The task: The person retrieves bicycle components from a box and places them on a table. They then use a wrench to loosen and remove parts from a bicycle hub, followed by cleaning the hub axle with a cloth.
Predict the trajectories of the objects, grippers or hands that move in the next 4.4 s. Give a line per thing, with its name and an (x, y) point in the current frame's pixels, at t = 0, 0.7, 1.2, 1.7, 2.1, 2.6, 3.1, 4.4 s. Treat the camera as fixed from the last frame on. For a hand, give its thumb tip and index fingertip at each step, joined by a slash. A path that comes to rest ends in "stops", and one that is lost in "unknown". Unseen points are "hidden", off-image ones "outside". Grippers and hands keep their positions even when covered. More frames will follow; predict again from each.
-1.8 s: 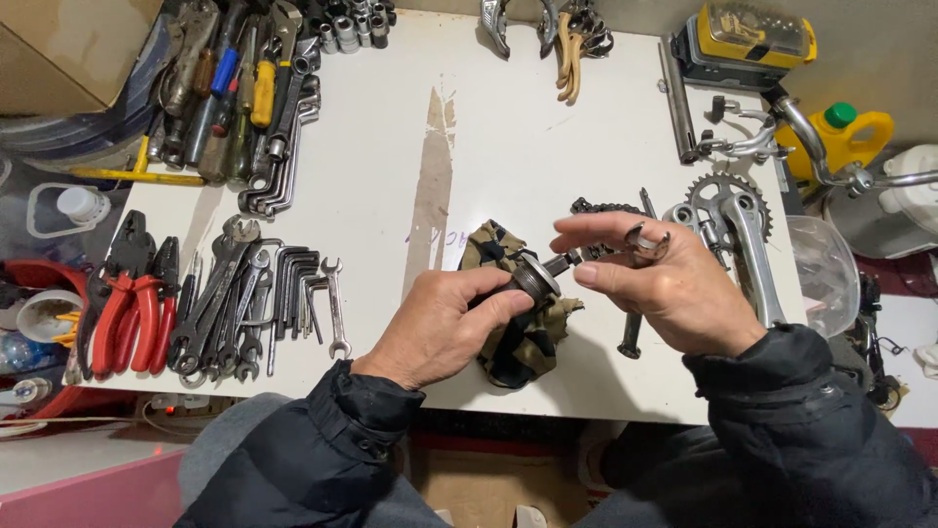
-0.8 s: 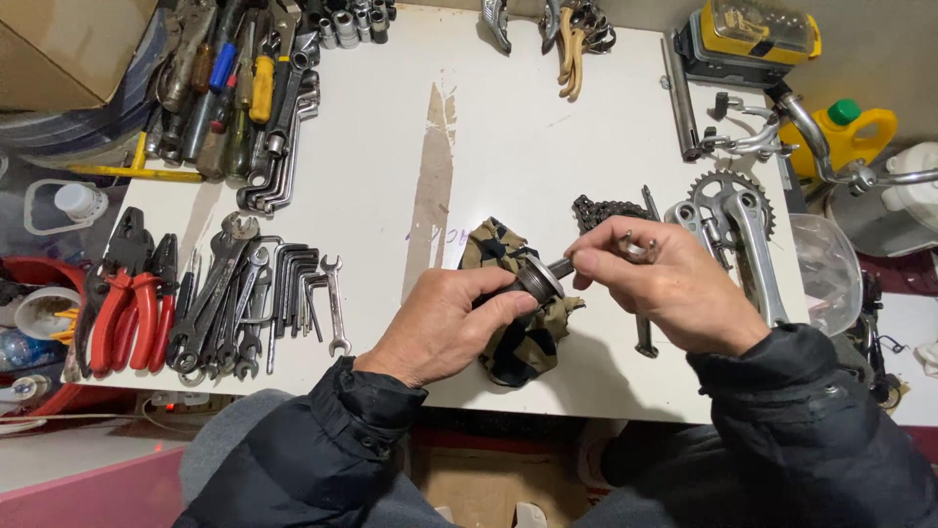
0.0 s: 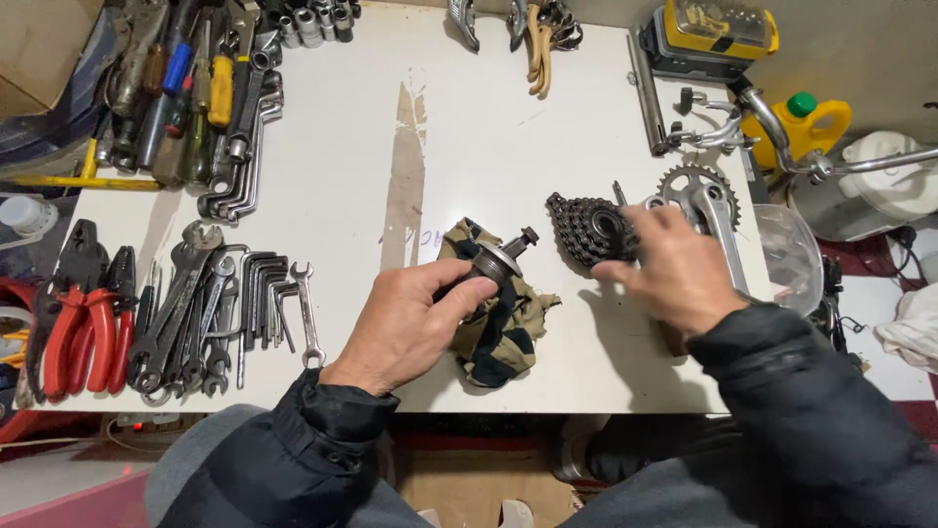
dark steel axle: (476, 273) (484, 274) (482, 269) (484, 273) (481, 267) (490, 277) (496, 295) (493, 294)
freewheel with coiled chain: (592, 232) (588, 217) (621, 157) (607, 162) (608, 158) (616, 160) stops
small dark axle nut: (529, 235) (536, 237) (533, 231) (532, 232) (530, 227) (546, 247) (556, 257) (558, 260)
threaded silver bearing cup: (495, 263) (503, 265) (500, 261) (501, 261) (499, 256) (510, 265) (514, 282) (511, 283)
left hand: (486, 284)/(487, 294) (492, 286)/(490, 299) (491, 283)/(489, 295) (495, 283)/(492, 295) (490, 279)/(491, 294) (502, 290)/(500, 295) (500, 322)/(484, 299) (501, 318)/(487, 296)
right hand: (600, 269)/(625, 210) (586, 251)/(608, 224) (606, 194)/(637, 170) (591, 201)/(625, 169) (603, 190)/(618, 156) (547, 235)/(539, 251) (557, 272)/(545, 241) (564, 268)/(554, 247)

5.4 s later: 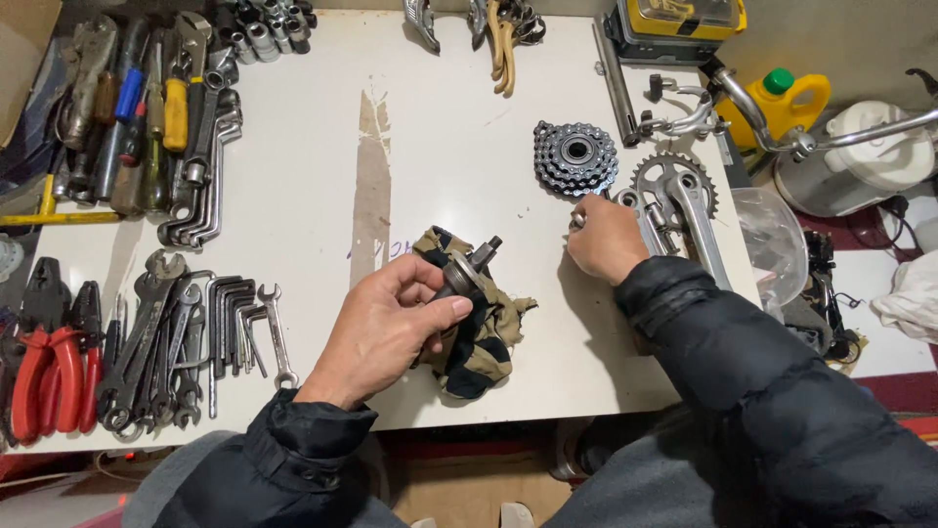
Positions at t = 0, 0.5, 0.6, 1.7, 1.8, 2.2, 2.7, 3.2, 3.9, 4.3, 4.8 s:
dark steel axle: (447, 289) (448, 287) (447, 289) (451, 298) (453, 301) (451, 293) (445, 284) (422, 269) (427, 266) (458, 283) (471, 293)
silver combination wrench: (605, 274) (573, 303) stops
small dark axle nut: (549, 234) (564, 221) stops
threaded silver bearing cup: (463, 273) (465, 273) (465, 274) (460, 283) (466, 288) (530, 224) (571, 238) (558, 240) stops
bearing cup with lockring: hidden hidden hidden hidden hidden hidden hidden hidden (473, 275) (500, 272) (486, 281)
left hand: (466, 309)/(451, 294) (462, 305)/(446, 292) (463, 306)/(445, 293) (467, 318)/(448, 295) (469, 319)/(450, 297) (463, 315)/(445, 297) (462, 303)/(441, 292) (432, 269)/(431, 267) (428, 256)/(433, 244) (424, 263)/(441, 257) (459, 308)/(472, 314)
right hand: (574, 234)/(577, 216) (530, 257)/(537, 253) (527, 254)/(537, 248) (490, 301)/(462, 237) (488, 301)/(466, 249) (532, 241)/(524, 195) (572, 263)/(572, 226) (539, 246)/(546, 211) (463, 304)/(458, 250) (505, 296)/(488, 255) (506, 303)/(480, 258)

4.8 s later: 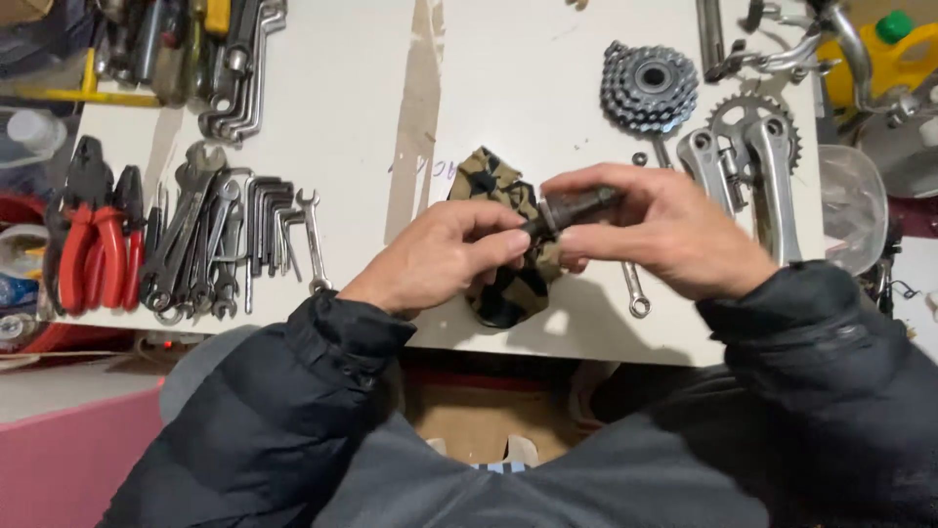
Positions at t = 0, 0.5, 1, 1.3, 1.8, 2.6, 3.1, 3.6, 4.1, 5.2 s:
dark steel axle: (531, 230) (488, 196) (479, 191) (494, 192) (487, 191) (481, 191) (495, 200) (504, 208) (504, 229) (515, 240)
silver combination wrench: (629, 267) (629, 267) (629, 267) (629, 267) (629, 257) (698, 216) (704, 192) hidden hidden hidden
small dark axle nut: (610, 195) (548, 144) (536, 135) (551, 140) (541, 141) (542, 142) (551, 158) (553, 146) (570, 183) (582, 204)
bearing cup with lockring: (548, 219) (505, 180) (498, 171) (513, 176) (504, 176) (504, 173) (513, 187) (520, 192) (525, 213) (538, 229)
left hand: (516, 245)/(527, 254) (494, 196)/(499, 202) (485, 187)/(494, 201) (499, 193)/(505, 204) (500, 197)/(493, 198) (498, 202)/(491, 196) (502, 204)/(502, 205) (512, 217)/(502, 228) (514, 242)/(502, 232) (525, 261)/(505, 237)
right hand: (570, 244)/(543, 195) (597, 219)/(616, 205) (587, 228)/(604, 214) (596, 227)/(604, 206) (592, 239)/(604, 221) (583, 187)/(560, 154) (583, 187)/(565, 161) (610, 170)/(596, 134) (579, 185)/(583, 201) (581, 211)/(578, 196)

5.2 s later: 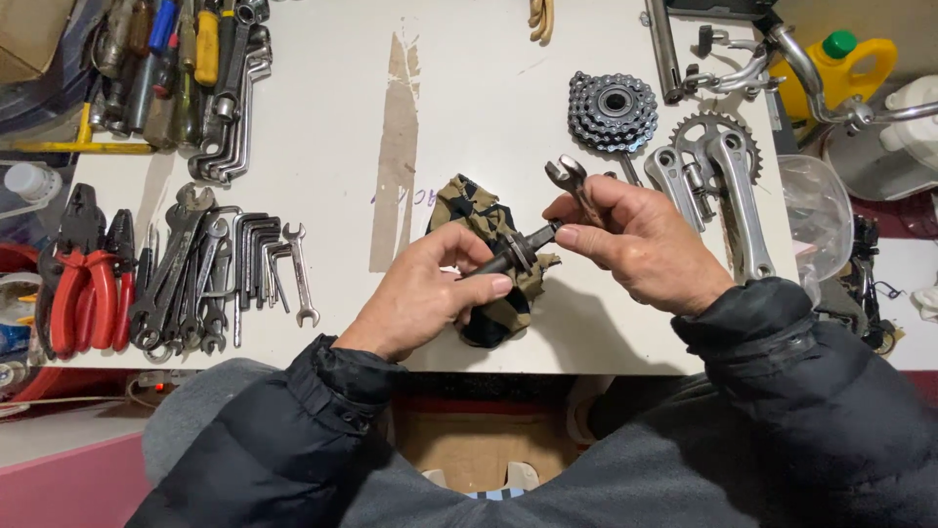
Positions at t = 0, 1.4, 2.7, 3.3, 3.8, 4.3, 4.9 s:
left hand: (507, 285)/(489, 261) (497, 260)/(498, 265) (499, 276)/(492, 268) (490, 250)/(493, 284) (503, 292)/(494, 281) (503, 291)/(489, 275) (492, 271)/(499, 283)

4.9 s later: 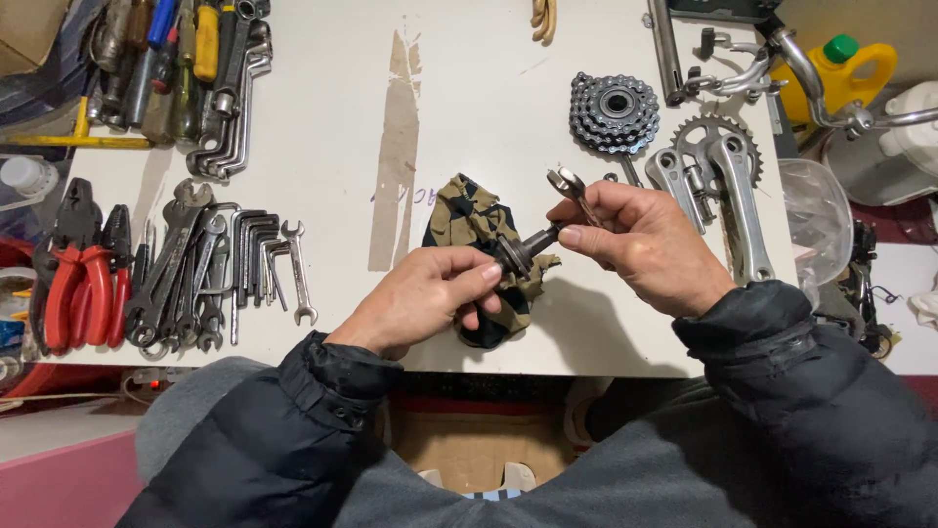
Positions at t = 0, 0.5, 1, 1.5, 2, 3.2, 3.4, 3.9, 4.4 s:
dark steel axle: (495, 268) (492, 268) (482, 258) (489, 258) (488, 255) (480, 242) (478, 244) (494, 263) (484, 256)
silver combination wrench: (596, 227) (622, 214) (671, 223) (648, 197) (625, 179) (568, 256) stops
small dark axle nut: (558, 230) (575, 211) hidden hidden hidden (587, 177) stops
bearing cup with lockring: (513, 255) (508, 257) (496, 246) (502, 248) (503, 245) (494, 230) (494, 230) (515, 251) (582, 177)
left hand: (495, 271)/(501, 283) (489, 268)/(496, 284) (480, 257)/(486, 274) (484, 262)/(490, 276) (485, 262)/(493, 275) (481, 252)/(489, 260) (482, 251)/(488, 259) (498, 275)/(500, 276) (490, 266)/(490, 270)
right hand: (559, 236)/(565, 230) (576, 211)/(582, 195) (627, 222)/(632, 203) (590, 179)/(593, 162) (585, 172)/(595, 153) (556, 242)/(533, 209) (560, 225)/(541, 205) (516, 284)/(495, 223) (579, 180)/(573, 154)

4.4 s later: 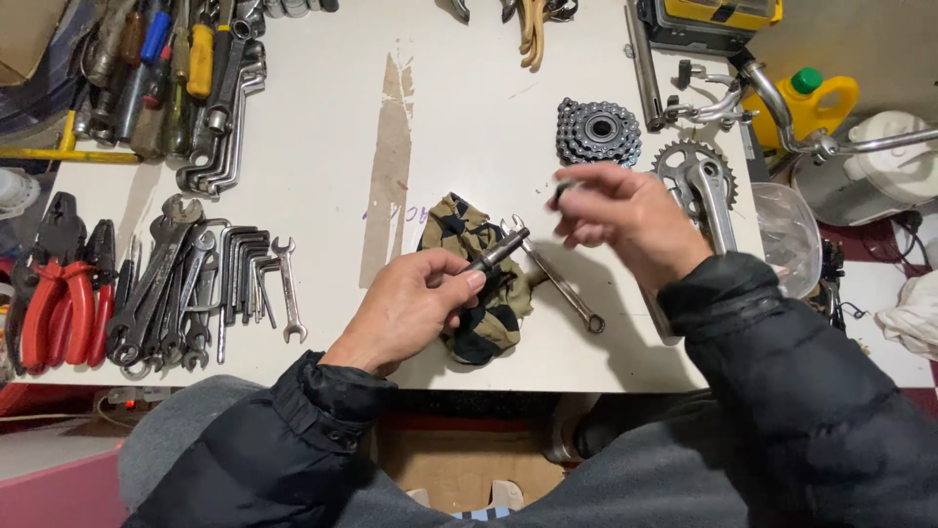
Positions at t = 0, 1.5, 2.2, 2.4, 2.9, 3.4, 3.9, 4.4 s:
dark steel axle: (472, 270) (473, 263) (474, 264) (474, 265) (474, 263) (477, 258) (468, 243) (447, 225)
threaded silver bearing cup: hidden (595, 207) (607, 217) (607, 220) (604, 220) (610, 219) stops
left hand: (477, 280)/(478, 284) (472, 276)/(474, 281) (472, 277)/(475, 281) (473, 277)/(476, 282) (473, 276)/(475, 281) (479, 270)/(483, 275) (469, 246)/(476, 257) (457, 230)/(454, 243)
right hand: (564, 200)/(558, 174) (563, 219)/(589, 194) (595, 219)/(607, 193) (589, 239)/(608, 194) (607, 228)/(612, 190) (565, 238)/(572, 222) (563, 264)/(573, 253) (514, 268)/(509, 252)

